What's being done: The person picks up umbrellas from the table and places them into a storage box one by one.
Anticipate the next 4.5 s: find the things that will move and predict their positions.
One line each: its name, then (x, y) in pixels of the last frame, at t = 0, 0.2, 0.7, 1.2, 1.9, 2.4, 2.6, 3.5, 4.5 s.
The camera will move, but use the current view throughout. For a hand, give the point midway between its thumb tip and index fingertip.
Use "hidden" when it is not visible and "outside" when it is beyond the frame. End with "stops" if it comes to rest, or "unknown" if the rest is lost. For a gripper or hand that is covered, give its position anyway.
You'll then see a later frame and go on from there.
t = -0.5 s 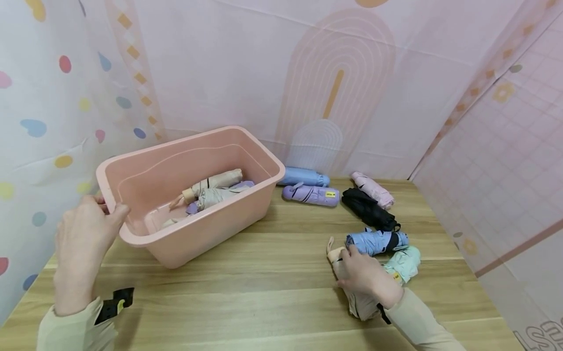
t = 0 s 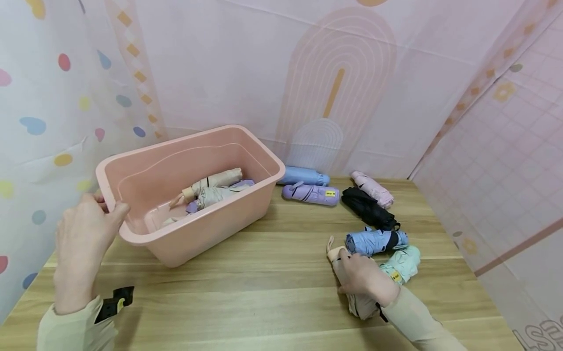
beige folded umbrella: (355, 284) (355, 284) (355, 283) (353, 283) (344, 274) (339, 261) (337, 257) (331, 224) hidden
right hand: (327, 272) (327, 270) (328, 270) (326, 271) (318, 259) (316, 247) (315, 243) (313, 220) unknown

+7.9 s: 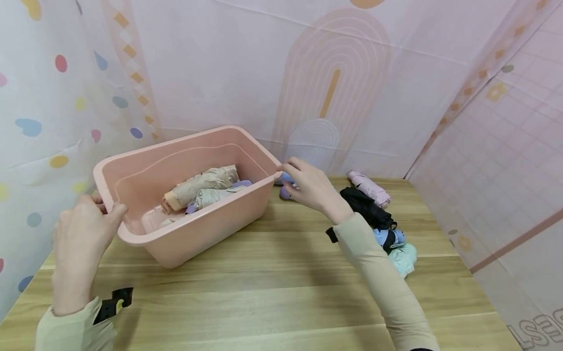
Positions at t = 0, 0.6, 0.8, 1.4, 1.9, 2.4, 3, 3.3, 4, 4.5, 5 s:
mint green folded umbrella: (398, 264) (398, 264) (398, 264) (398, 264) (391, 272) stops
left hand: (105, 210) (106, 212) (107, 209) (106, 209) (107, 211) (107, 209) (106, 207) (103, 206) (104, 204) (95, 187) (98, 188)
right hand: (268, 177) (318, 201) (335, 210) (370, 255) (374, 274) (375, 271) (374, 270) (373, 270) (373, 270) (373, 269) (371, 265)

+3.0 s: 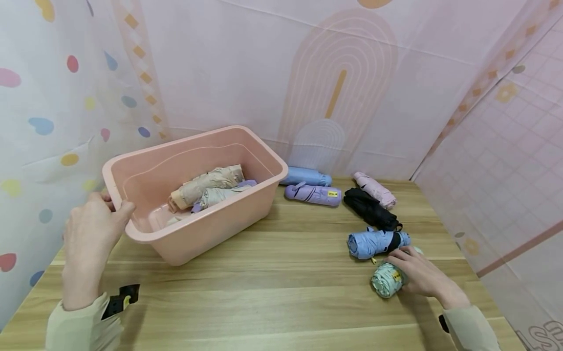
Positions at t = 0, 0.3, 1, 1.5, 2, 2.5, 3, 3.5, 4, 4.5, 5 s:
mint green folded umbrella: (396, 274) (395, 274) (395, 274) (396, 274) (393, 271) (390, 257) (383, 238) (370, 219) (353, 202) (333, 181) (302, 161)
left hand: (115, 205) (111, 204) (113, 202) (104, 185) (107, 187) (103, 182) stops
right hand: (378, 272) (377, 272) (378, 271) (377, 271) (376, 266) (372, 252) (363, 234) (351, 216) (336, 200) (315, 181) (286, 161)

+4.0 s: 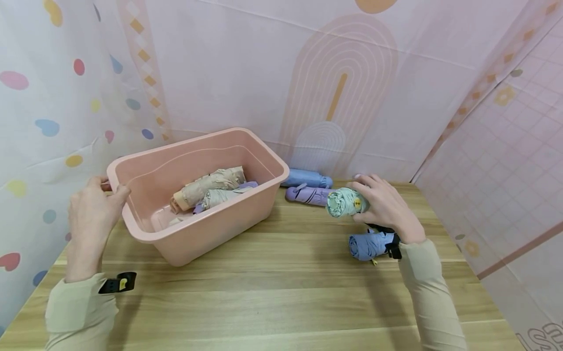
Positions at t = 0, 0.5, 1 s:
mint green folded umbrella: (353, 201) (332, 181) (302, 161)
right hand: (337, 201) (316, 182) (288, 162)

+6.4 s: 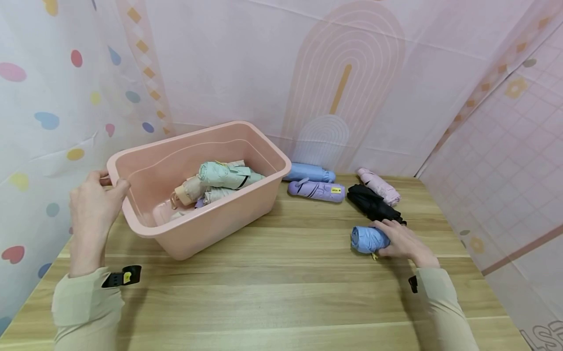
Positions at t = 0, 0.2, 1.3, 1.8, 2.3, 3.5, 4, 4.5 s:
blue folded umbrella with black strap: (379, 238) (379, 238) (376, 226) (372, 219) (369, 212) (351, 186) (339, 176) (317, 161)
right hand: (359, 237) (359, 237) (358, 225) (354, 217) (352, 211) (334, 185) (321, 175) (301, 161)

